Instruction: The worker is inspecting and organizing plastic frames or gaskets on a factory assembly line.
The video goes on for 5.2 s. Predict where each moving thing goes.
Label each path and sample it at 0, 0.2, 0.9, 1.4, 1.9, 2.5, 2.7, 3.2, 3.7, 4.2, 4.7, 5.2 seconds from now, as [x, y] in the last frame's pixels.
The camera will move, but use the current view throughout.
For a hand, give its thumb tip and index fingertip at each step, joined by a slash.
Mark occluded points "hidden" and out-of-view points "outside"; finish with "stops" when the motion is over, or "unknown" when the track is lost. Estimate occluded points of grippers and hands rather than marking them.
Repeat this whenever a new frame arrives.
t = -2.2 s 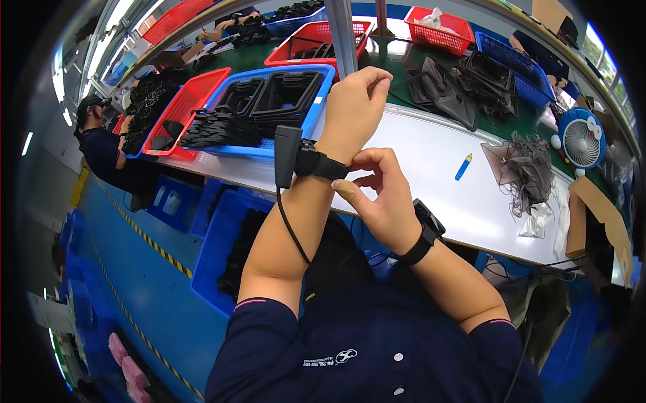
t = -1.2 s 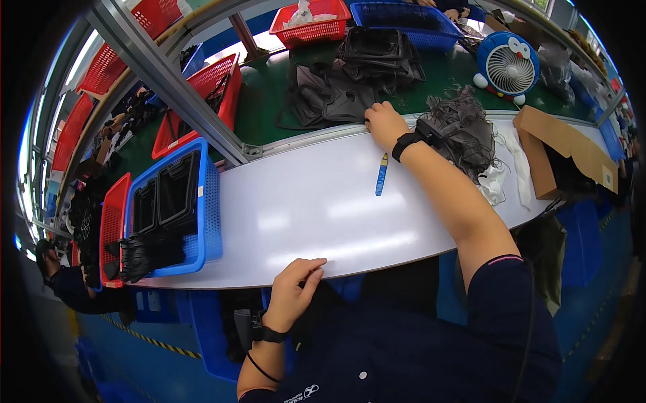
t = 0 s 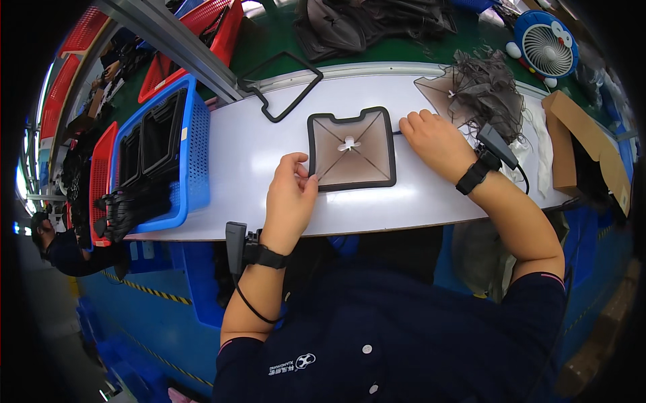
blue craft knife with yellow tip: [399, 132] [421, 129] [413, 185] [279, 313] [279, 350] [201, 268] [204, 246] [230, 228] [239, 220] [254, 210] [260, 224] [302, 220]
black notched frame: [351, 149] [325, 169] [304, 199] stops
gray mesh sheet: [350, 149] [324, 167] [322, 174] stops
left hand: [314, 179]/[305, 160] [291, 197]/[288, 177] [268, 168]/[261, 161] [204, 103]/[191, 96] [198, 157]/[189, 155] [214, 154]/[202, 146] [203, 139]/[199, 138] [194, 115]/[191, 110] [156, 128]/[166, 112] [94, 192]/[90, 156] [186, 214]/[184, 147] [342, 224]/[339, 204]
right hand: [421, 136]/[414, 127] [429, 141]/[423, 133] [391, 184]/[382, 174] [274, 327]/[271, 315] [294, 350]/[265, 362] [183, 288]/[183, 256] [190, 265]/[188, 235] [204, 245]/[214, 212] [214, 238]/[224, 202] [227, 228]/[235, 196] [238, 244]/[234, 216] [246, 249]/[243, 241]

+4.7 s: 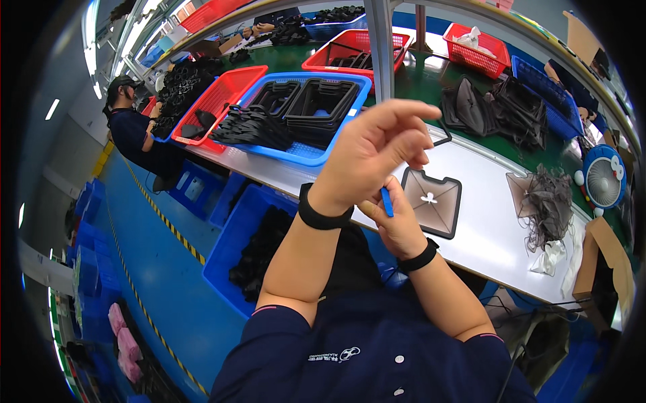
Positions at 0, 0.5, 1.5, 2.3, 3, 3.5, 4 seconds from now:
blue craft knife with yellow tip: [387, 200] [411, 218] [446, 246] [447, 247] [421, 255] [568, 194] [523, 209]
black notched frame: [432, 203] [432, 203] [426, 202] [433, 199] [432, 202] [388, 199] [396, 191]
gray mesh sheet: [431, 200] [430, 201] [427, 202] [433, 200] [433, 204] [548, 198] [547, 200]
left hand: [422, 138]/[432, 112] [459, 216]/[467, 200] [388, 213]/[387, 206] [401, 217]/[403, 204] [402, 224]/[404, 210] [347, 192]/[351, 177] [400, 240]/[414, 213]
right hand: [361, 205]/[369, 185] [370, 209]/[367, 204] [439, 239]/[440, 226] [428, 238]/[431, 218] [412, 245]/[414, 235] [564, 187]/[568, 187] [522, 197]/[522, 184]

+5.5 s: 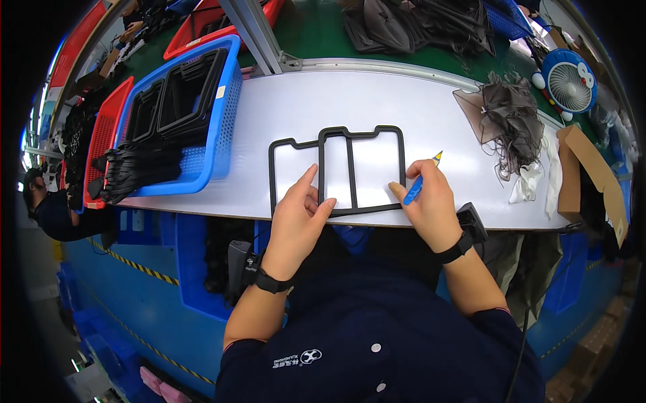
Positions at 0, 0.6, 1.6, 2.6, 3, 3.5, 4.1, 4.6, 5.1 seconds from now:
blue craft knife with yellow tip: [417, 186] [363, 179] [488, 67] [453, 228] [437, 234] [430, 243] [558, 115] [499, 186] [479, 219]
black notched frame: [361, 169] [313, 174] [325, 159] stops
black notched frame: [382, 24] [382, 24] [405, 30] [432, 171] [430, 172] [427, 172] [374, 168] [469, 183] [452, 187]
gray mesh sheet: [382, 24] [382, 24] [401, 34] [430, 171] [427, 170] [424, 171] [517, 115] stops
left hand: [330, 202]/[316, 169] [279, 203]/[269, 178] [338, 190]/[337, 171] [403, 206]/[394, 184] [397, 205]/[394, 187] [396, 206]/[393, 189] [338, 194]/[333, 168] [431, 201]/[434, 166] [414, 188]/[419, 162]
right hand: [398, 186]/[415, 173] [355, 190]/[363, 171] [468, 50]/[472, 32] [426, 219]/[431, 191] [416, 228]/[423, 217] [413, 233]/[418, 223] [552, 107]/[557, 108] [494, 169]/[499, 164] [469, 214]/[481, 207]

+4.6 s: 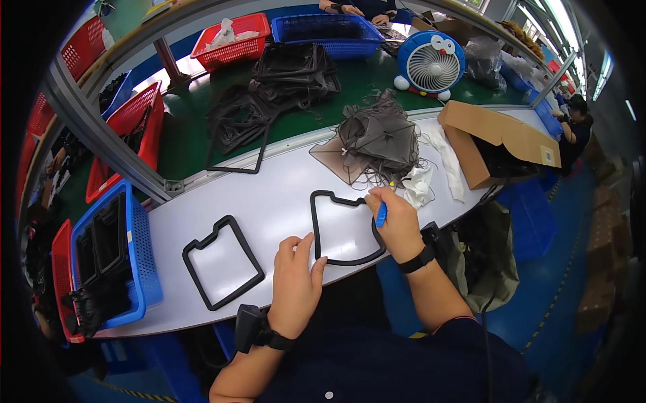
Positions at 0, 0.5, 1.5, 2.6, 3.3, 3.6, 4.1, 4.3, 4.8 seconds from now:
blue craft knife with yellow tip: [383, 212] [381, 249] [262, 246] [275, 167] [381, 253] [359, 239] [334, 209] [269, 231] [250, 150]
black notched frame: [348, 228] [340, 237] [226, 261] [226, 260] [218, 264] [218, 264] [218, 264] [218, 264] hidden
black notched frame: [238, 147] [238, 147] [238, 147] [244, 161] [304, 237] [306, 239] [264, 235] [208, 245] [224, 260]
left hand: [320, 260]/[307, 231] [306, 254]/[301, 230] [210, 289]/[198, 280] [217, 292]/[193, 280] [297, 288]/[293, 286] [304, 280]/[301, 272] [247, 289]/[246, 279] [209, 298]/[206, 290] [227, 307]/[218, 293]
right hand: [371, 200]/[374, 192] [371, 249]/[377, 238] [256, 251]/[249, 237] [271, 162]/[268, 151] [367, 253]/[365, 238] [344, 245]/[350, 221] [304, 222]/[311, 196] [251, 244]/[255, 223] [247, 151]/[241, 136]

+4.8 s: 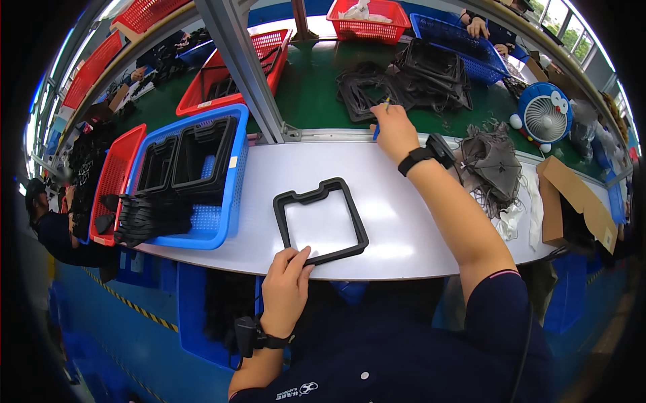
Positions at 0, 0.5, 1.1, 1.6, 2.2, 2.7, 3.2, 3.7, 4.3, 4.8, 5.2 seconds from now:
blue craft knife with yellow tip: [378, 129] [402, 127] [440, 223] [478, 233] [458, 273] [503, 266] [442, 293] [439, 288] [440, 286] [503, 188] [526, 142]
black notched frame: [365, 96] [377, 107] [428, 185] [446, 199] [437, 214] [429, 241] [430, 241] [429, 240] [430, 241] [428, 251] [422, 267]
torn gray mesh remnant: hidden hidden [423, 190] [447, 201] [435, 225] [431, 226] [435, 226] [433, 226] [434, 226] [459, 201] hidden
left hand: [308, 268]/[307, 251] [332, 266]/[334, 253] [405, 267]/[410, 241] [423, 269]/[422, 241] [410, 266]/[407, 249] [409, 263]/[405, 245] [403, 267]/[399, 245] [401, 266]/[398, 246] [405, 266]/[401, 245] [388, 281]/[389, 263] [366, 310]/[372, 283]
right hand: [374, 128]/[373, 112] [397, 136]/[394, 121] [440, 220]/[430, 213] [470, 228]/[468, 219] [444, 264]/[453, 249] [491, 255]/[500, 236] [422, 281]/[423, 263] [418, 286]/[422, 276] [420, 285]/[424, 276] [493, 182]/[497, 178] [519, 139]/[522, 136]

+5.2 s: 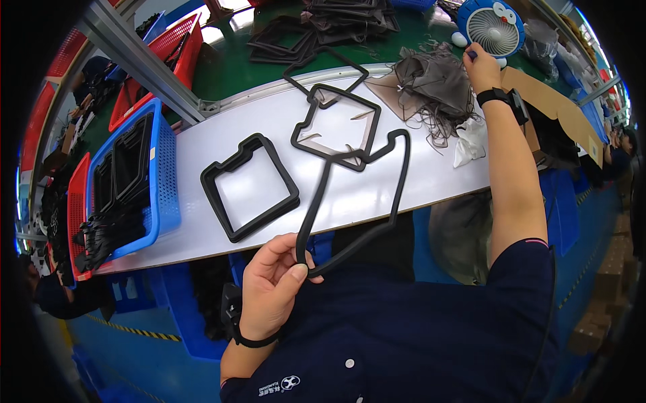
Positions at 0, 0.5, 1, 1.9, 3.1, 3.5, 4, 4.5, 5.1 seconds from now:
blue craft knife with yellow tip: [472, 54] [461, 115] [455, 172] [360, 173] [403, 242] [391, 237] [386, 250] [458, 57] [451, 102]
black notched frame: [355, 204] [385, 171] [381, 172] [248, 183] stops
black notched frame: [336, 126] [336, 126] [336, 126] [333, 124] [360, 184] [360, 182] [360, 178] [359, 197] [392, 152]
torn gray mesh remnant: [336, 128] [336, 128] [336, 128] [330, 127] [360, 182] [361, 181] [360, 177] [424, 93] hidden
left hand: [303, 268]/[303, 236] [384, 234]/[369, 181] [361, 219]/[364, 208] [237, 238]/[232, 227] [347, 223]/[332, 196] [345, 221]/[332, 191] [347, 220]/[335, 189] [317, 258]/[315, 230] [406, 219]/[385, 172]
right hand: [463, 52]/[466, 48] [445, 108]/[445, 98] [428, 167]/[439, 159] [351, 164]/[355, 153] [370, 235]/[372, 222] [361, 236]/[361, 226] [362, 236]/[359, 225] [449, 55]/[450, 50] [429, 94]/[425, 86]

